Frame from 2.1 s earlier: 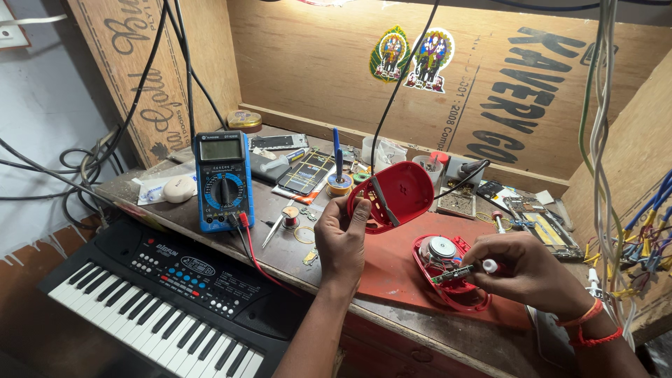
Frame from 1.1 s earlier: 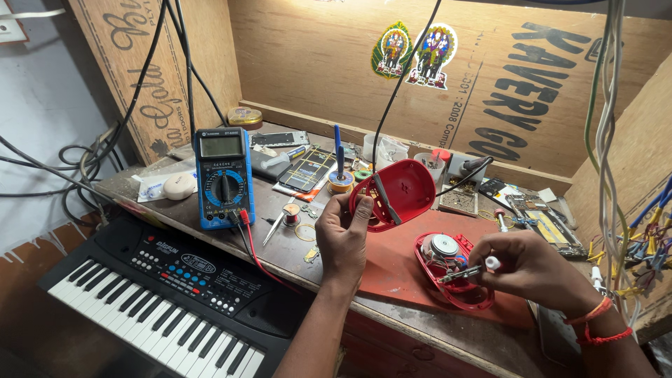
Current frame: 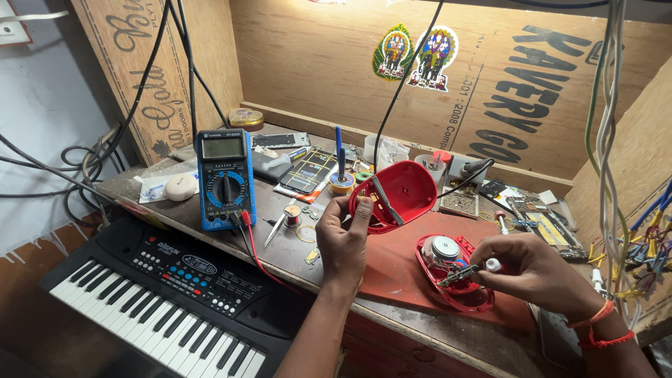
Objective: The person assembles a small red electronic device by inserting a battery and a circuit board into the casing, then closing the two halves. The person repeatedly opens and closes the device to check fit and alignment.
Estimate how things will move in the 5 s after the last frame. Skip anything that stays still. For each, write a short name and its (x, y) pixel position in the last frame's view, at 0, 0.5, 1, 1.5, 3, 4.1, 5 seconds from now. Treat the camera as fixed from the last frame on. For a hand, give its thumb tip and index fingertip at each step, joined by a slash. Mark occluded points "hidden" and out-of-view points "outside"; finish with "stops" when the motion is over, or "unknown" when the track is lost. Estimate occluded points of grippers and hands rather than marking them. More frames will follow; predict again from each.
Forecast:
red casing cover half: (395, 196) (406, 205) (425, 224) (434, 223) (416, 216) (409, 210) (383, 197)
red casing half with speaker: (455, 274) (455, 274) (455, 274) (455, 274) (455, 274) (445, 274) (428, 262)
small green circuit board: (458, 276) (449, 262) (435, 253) (442, 249) (440, 277) (410, 254) (410, 254)
small screwdriver with white cap: (492, 265) (486, 257) (469, 256) (478, 255) (482, 261) (481, 261) (463, 227)
left hand: (366, 199)/(366, 201) (380, 204)/(375, 210) (411, 226)/(396, 231) (426, 236)/(407, 241) (407, 221)/(392, 228) (397, 216)/(384, 221) (359, 197)/(354, 206)
right hand: (478, 277)/(472, 272) (466, 268)/(459, 267) (449, 259)/(446, 255) (453, 257)/(453, 251) (455, 272)/(455, 257) (461, 273)/(451, 238) (436, 241)/(448, 228)

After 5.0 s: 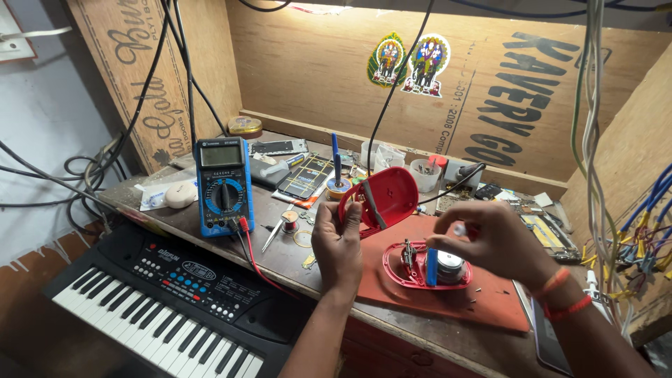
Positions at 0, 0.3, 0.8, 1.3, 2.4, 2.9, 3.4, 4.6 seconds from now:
red casing cover half: (380, 202) (375, 200) (381, 198) (386, 201) (411, 219) (405, 223) stops
small green circuit board: (408, 258) (408, 258) (405, 256) (405, 257) (409, 247) (406, 247) (404, 247) (405, 235)
small screwdriver with white cap: (460, 230) (442, 222) (426, 235) (422, 237) hidden hidden hidden (442, 235)
left hand: (357, 202)/(352, 211) (348, 204)/(346, 212) (353, 204)/(355, 212) (358, 207)/(362, 215) (393, 225)/(386, 231) (390, 217)/(386, 230) (388, 217)/(384, 227) (395, 219)/(385, 232)
right hand: (433, 244)/(446, 232) (426, 243)/(428, 232) (407, 273)/(409, 237) (416, 272)/(403, 241) (413, 255)/(413, 242) (419, 253)/(411, 232) (420, 252)/(404, 239) (422, 243)/(412, 220)

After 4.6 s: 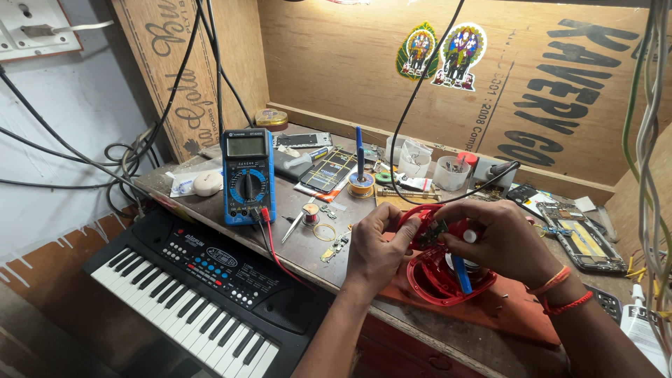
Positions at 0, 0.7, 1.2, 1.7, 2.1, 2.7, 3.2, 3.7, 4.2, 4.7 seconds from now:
small screwdriver with white cap: (469, 236) (467, 235) (471, 234) (469, 231) (469, 232) (476, 223) (465, 226) stops
left hand: (419, 217)/(408, 229) (421, 217)/(414, 228) (420, 217)/(414, 227) (423, 218)/(416, 226) (426, 226)/(427, 213) (431, 242)/(429, 218) (431, 238)/(427, 223) (431, 235)/(427, 222) (428, 237)/(426, 227) (428, 238)/(427, 221)
right hand: (447, 243)/(437, 219) (441, 241)/(436, 218) (440, 239)/(437, 215) (441, 234)/(445, 219) (442, 235)/(443, 223) (443, 229)/(447, 206) (438, 235)/(435, 205) (440, 228)/(438, 208) (435, 229)/(432, 202) (437, 230)/(430, 206)

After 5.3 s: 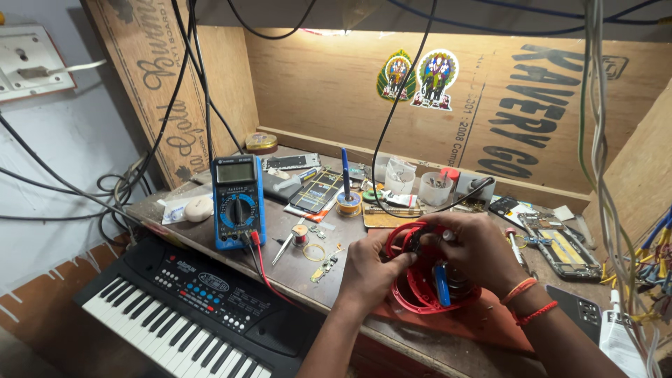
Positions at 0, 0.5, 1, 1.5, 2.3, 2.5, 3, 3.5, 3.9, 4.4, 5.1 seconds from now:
red casing cover half: (418, 237) (418, 239) (419, 239) (420, 240) (427, 243) (431, 244) (429, 246) (431, 247) (429, 246) (426, 244) (425, 242)
small green circuit board: (416, 240) (414, 243) (415, 242) (415, 244) (418, 248) (418, 250) (414, 256) hidden hidden hidden hidden
small screwdriver with white cap: (448, 235) (447, 236) (449, 236) (450, 237) (470, 233) (478, 232) (473, 241) (471, 239) (487, 261) (466, 277) (463, 281)
right hand: (426, 241)/(421, 219) (427, 242)/(422, 222) (435, 240)/(421, 219) (429, 243)/(421, 222) (442, 241)/(436, 227) (447, 255)/(439, 229) (442, 265)/(442, 233) (442, 269)/(453, 232) (474, 304)/(454, 271) (454, 309)/(433, 261) (449, 305)/(434, 259)

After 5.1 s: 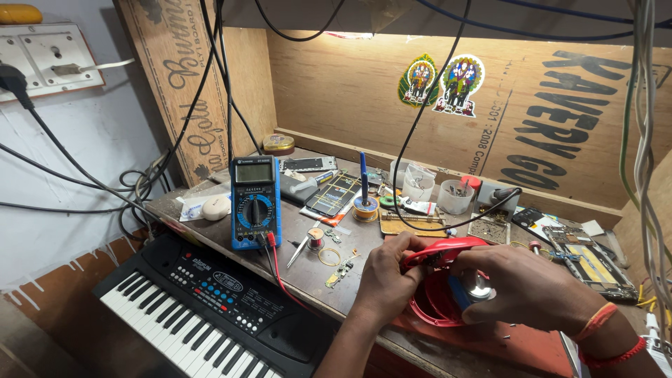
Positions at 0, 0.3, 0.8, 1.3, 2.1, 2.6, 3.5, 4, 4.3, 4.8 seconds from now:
small screwdriver with white cap: (482, 293) (482, 292) (479, 291) (478, 282) (475, 279) (486, 267) (498, 267) (522, 231) (517, 235) (508, 255)
right hand: (467, 317)/(452, 269) (464, 319)/(445, 271) (462, 319)/(442, 273) (454, 294)/(447, 276) (457, 293)/(456, 286) (463, 281)/(461, 271) (486, 307)/(477, 271) (482, 231)/(490, 230) (489, 243)/(492, 241) (491, 282)/(488, 279)

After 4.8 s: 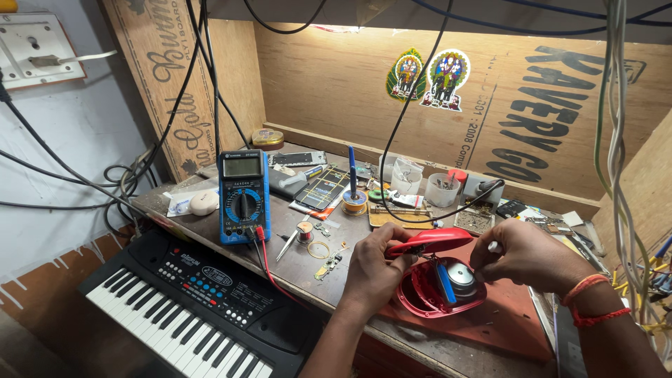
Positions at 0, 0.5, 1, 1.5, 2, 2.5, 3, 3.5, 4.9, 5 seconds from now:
red casing cover half: (432, 240) (425, 235) (420, 234) (420, 234) (422, 233) (423, 235) (433, 244) (435, 271) (430, 277) (431, 277)
red casing half with speaker: (441, 289) (433, 286) (427, 284) (427, 284) (429, 283) (432, 288) (432, 288) (432, 288) (429, 297) (430, 296)
small screwdriver with white cap: (494, 247) (485, 252) (514, 262) (503, 240) (467, 256) (482, 249) (487, 240) (479, 254) stops
left hand: (415, 255)/(410, 242) (412, 250)/(404, 237) (406, 249)/(400, 238) (406, 249)/(400, 237) (408, 249)/(402, 237) (407, 249)/(403, 236) (411, 258)/(409, 244) (402, 279)/(414, 266) (416, 311)/(406, 268) (409, 304)/(400, 261)
right hand: (477, 274)/(474, 270) (467, 275)/(468, 271) (506, 298)/(513, 295) (475, 264)/(475, 257) (451, 288)/(442, 259) (456, 270)/(466, 262) (458, 249)/(448, 232) (462, 290)/(439, 249) (463, 298)/(439, 256) (461, 300)/(439, 254)

